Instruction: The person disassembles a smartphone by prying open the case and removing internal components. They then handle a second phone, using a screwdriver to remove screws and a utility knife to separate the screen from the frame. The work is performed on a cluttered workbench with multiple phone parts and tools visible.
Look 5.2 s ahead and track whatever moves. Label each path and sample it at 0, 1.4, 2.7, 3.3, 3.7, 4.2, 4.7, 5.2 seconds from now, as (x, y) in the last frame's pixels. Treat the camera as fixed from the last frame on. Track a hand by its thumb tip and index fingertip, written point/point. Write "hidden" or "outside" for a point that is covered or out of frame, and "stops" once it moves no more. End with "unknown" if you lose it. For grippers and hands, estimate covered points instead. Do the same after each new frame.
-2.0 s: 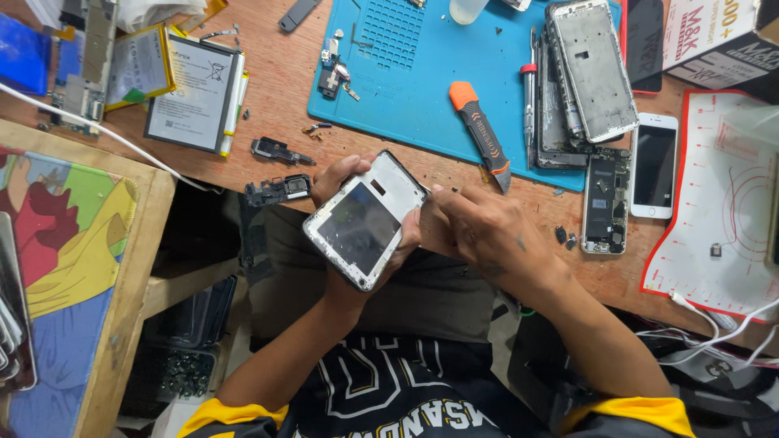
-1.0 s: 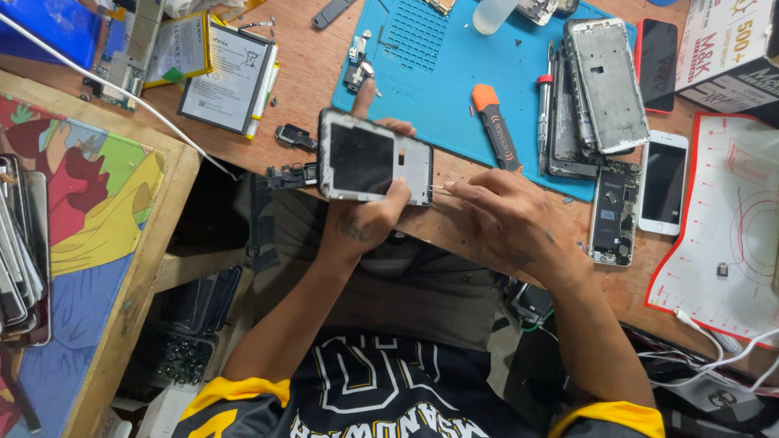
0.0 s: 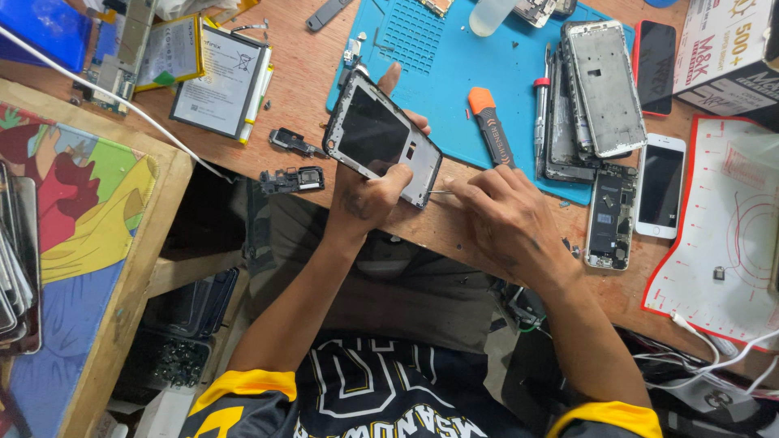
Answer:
smartphone frame with black and silver panel: (383, 139) (374, 143) (375, 144) (374, 143) (376, 144) (379, 140) (379, 141) (400, 160)
thin metal pry tool: (444, 192) (454, 197) (456, 189) (446, 183) (446, 189) (455, 181) (464, 170) (483, 174)
left hand: (397, 177)/(396, 77) (391, 173)/(377, 83) (392, 173)/(381, 84) (393, 168)/(382, 84) (394, 169)/(385, 85) (398, 165)/(383, 79) (409, 154)/(374, 75) (393, 168)/(355, 63)
right hand: (468, 208)/(454, 187) (463, 204)/(460, 195) (466, 195)/(464, 185) (468, 199)/(454, 182) (463, 200)/(455, 185) (461, 190)/(464, 182) (470, 179)/(476, 171) (483, 178)/(486, 167)

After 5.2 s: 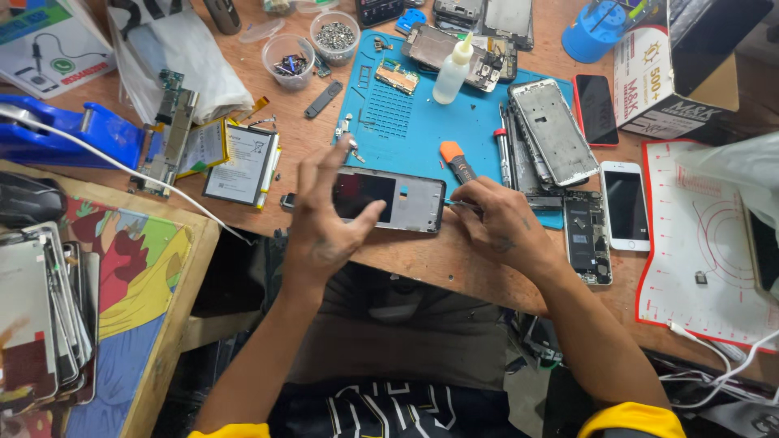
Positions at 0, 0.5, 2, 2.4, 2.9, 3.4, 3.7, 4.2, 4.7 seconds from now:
thin metal pry tool: (454, 204) (453, 205) (445, 201) (446, 186) (443, 189) (437, 199) stops
left hand: (378, 207)/(340, 137) (419, 237)/(397, 158) (424, 228)/(418, 169) (426, 230)/(419, 170) (424, 231)/(417, 171) (424, 229)/(414, 169) (423, 229)/(415, 170) (424, 230)/(411, 173) (434, 231)/(406, 183)
right hand: (454, 207)/(455, 199) (456, 210)/(457, 201) (453, 193)/(449, 188) (450, 191)/(453, 181) (454, 195)/(450, 187) (451, 206)/(441, 197) (449, 202)/(446, 194) (448, 202)/(450, 197) (457, 202)/(451, 200)

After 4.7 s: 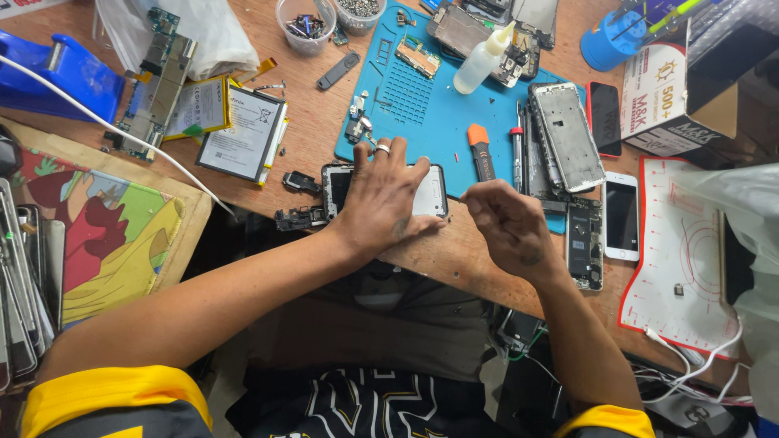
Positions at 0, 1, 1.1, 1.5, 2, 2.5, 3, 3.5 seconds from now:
smartphone frame with black and silver panel: (385, 193) (388, 205) (391, 208) (399, 220) stops
thin metal pry tool: (458, 198) (463, 212) (459, 215) (459, 210) (459, 209) (458, 206) (449, 197) (464, 212)
right hand: (472, 204)/(466, 200) (466, 225)/(467, 204) (462, 225)/(464, 203) (464, 223)/(459, 199) (464, 222)/(460, 198) (463, 220)/(457, 194) (454, 202)/(449, 180) (465, 221)/(462, 198)

